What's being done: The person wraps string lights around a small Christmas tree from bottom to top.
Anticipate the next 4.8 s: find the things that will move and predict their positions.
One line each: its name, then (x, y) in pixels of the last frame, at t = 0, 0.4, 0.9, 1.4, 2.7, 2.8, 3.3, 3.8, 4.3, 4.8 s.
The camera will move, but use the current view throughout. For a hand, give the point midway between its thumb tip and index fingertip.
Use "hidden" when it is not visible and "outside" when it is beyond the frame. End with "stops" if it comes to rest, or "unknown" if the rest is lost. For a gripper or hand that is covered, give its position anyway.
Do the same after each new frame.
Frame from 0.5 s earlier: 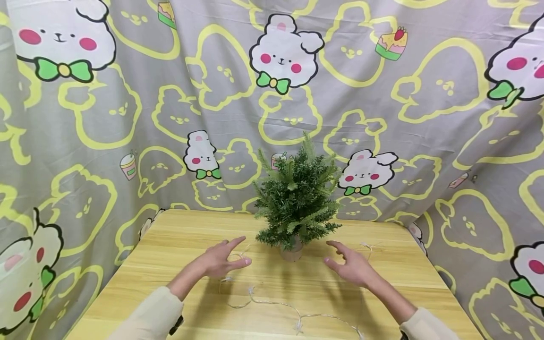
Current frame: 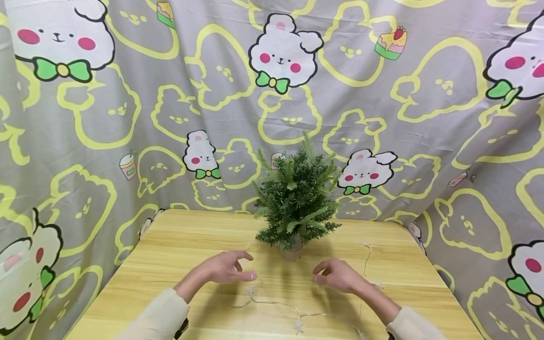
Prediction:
white star string lights: (285, 304) (285, 304) (285, 304) (280, 303) (276, 303) (276, 303) (276, 299) (283, 284) (293, 273) (304, 264)
left hand: (253, 271) (246, 291) (243, 304) (242, 307) (240, 305) (241, 304) (242, 300) (241, 289) (238, 282) (235, 272)
right hand: (314, 280) (311, 300) (302, 310) (289, 308) (283, 311) (283, 311) (288, 307) (301, 290) (315, 278) (333, 269)

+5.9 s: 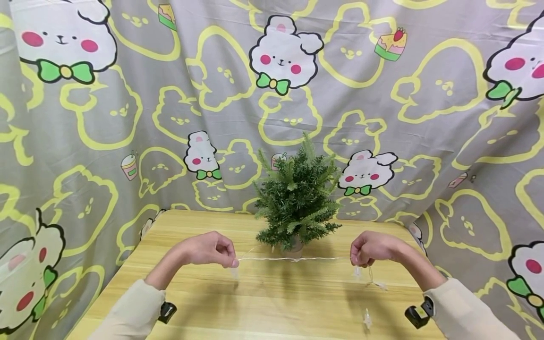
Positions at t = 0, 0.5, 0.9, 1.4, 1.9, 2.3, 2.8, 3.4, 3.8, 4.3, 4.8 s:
white star string lights: (313, 258) (319, 259) (322, 260) (324, 260) (328, 247) (333, 230) (342, 222) (356, 216) (372, 221) (378, 218) (378, 210)
left hand: (232, 267) (219, 261) (217, 256) (217, 254) (218, 238) (224, 226) (234, 214) (256, 222) (274, 237) (300, 236) (312, 228)
right hand: (360, 267) (375, 268) (382, 272) (385, 267) (396, 257) (407, 237) (416, 225) (423, 207) (427, 198) (425, 186) (424, 176)

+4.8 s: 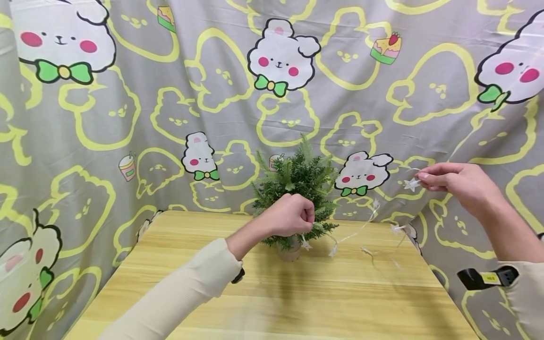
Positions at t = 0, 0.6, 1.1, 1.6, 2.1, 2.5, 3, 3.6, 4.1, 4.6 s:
left hand: (310, 227) (316, 222) (319, 223) (317, 225) (315, 229) (319, 227) (326, 223) (330, 222) (330, 222) (338, 230)

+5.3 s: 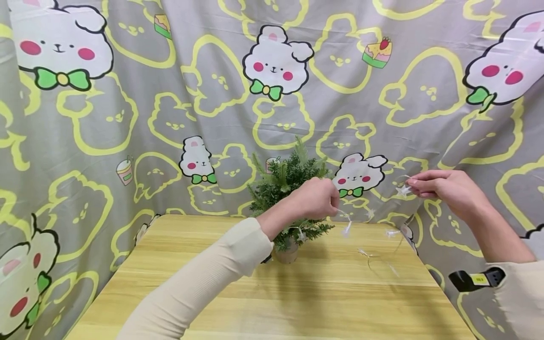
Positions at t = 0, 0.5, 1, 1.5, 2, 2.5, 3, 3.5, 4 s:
white star string lights: (369, 212) (368, 211) (367, 212) (369, 211) (370, 212) (369, 211) (370, 211) (373, 202) (361, 192)
left hand: (336, 215) (322, 204) (319, 205) (346, 208) (387, 185) (388, 185) (386, 185) (380, 173) (361, 156)
right hand: (407, 182) (407, 184) (408, 184) (405, 183) (399, 182) (397, 184) (395, 186) (395, 188) (395, 194)

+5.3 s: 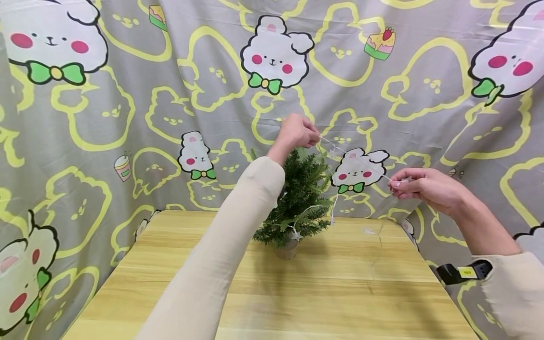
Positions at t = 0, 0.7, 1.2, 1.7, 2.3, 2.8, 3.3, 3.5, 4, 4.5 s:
white star string lights: (339, 175) (326, 165) (312, 154) (306, 153) (307, 154) (323, 160) (330, 193) (330, 195) (328, 195) (301, 154)
left hand: (318, 137) (311, 132) (296, 137) (294, 143) (301, 123) (354, 144) (380, 162) (378, 169) (372, 179) (368, 184)
right hand: (392, 186) (386, 183) (387, 184) (387, 181) (385, 180) (380, 178) stops

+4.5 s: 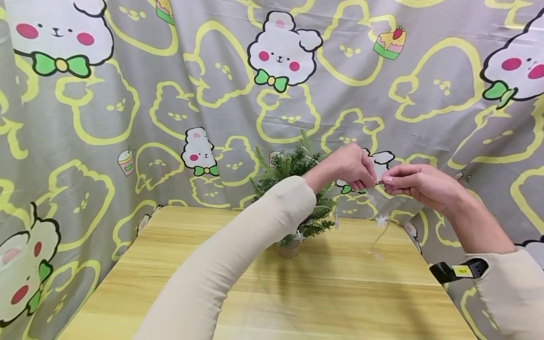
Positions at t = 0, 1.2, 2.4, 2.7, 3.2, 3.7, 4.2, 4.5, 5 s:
white star string lights: (308, 154) (311, 149) (306, 145) (305, 151) (304, 152) (304, 145) (299, 158) (297, 159) (297, 164)
left hand: (376, 186) (319, 122) (258, 120) (250, 132) (243, 133) (242, 127) (231, 130) (227, 118) (237, 119)
right hand: (386, 182) (389, 180) (362, 176) (358, 176) (351, 170) (353, 160) (333, 175) (321, 175) (319, 177)

